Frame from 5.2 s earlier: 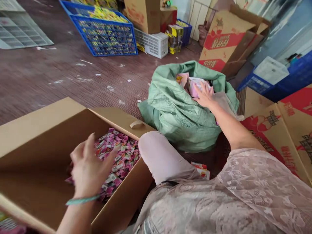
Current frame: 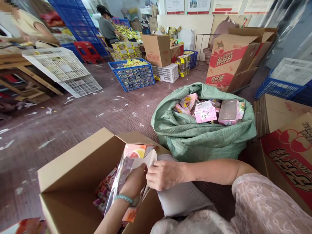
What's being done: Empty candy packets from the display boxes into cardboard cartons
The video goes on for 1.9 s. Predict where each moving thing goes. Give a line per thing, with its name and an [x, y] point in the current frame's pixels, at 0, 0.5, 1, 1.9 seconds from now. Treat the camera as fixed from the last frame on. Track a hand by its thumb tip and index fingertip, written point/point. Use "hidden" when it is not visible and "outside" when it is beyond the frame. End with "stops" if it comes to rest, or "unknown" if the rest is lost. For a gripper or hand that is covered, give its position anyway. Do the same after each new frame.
green and pink candy display box: outside outside outside [54, 209]

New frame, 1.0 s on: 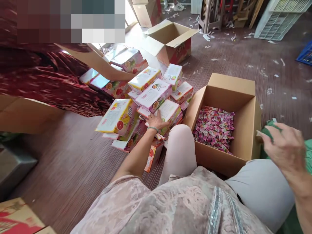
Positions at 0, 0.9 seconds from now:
green and pink candy display box: [167, 115] [227, 107]
left hand: [170, 123]/[158, 112] [220, 97]/[223, 102]
right hand: [264, 134]/[264, 127] [251, 99]/[239, 100]

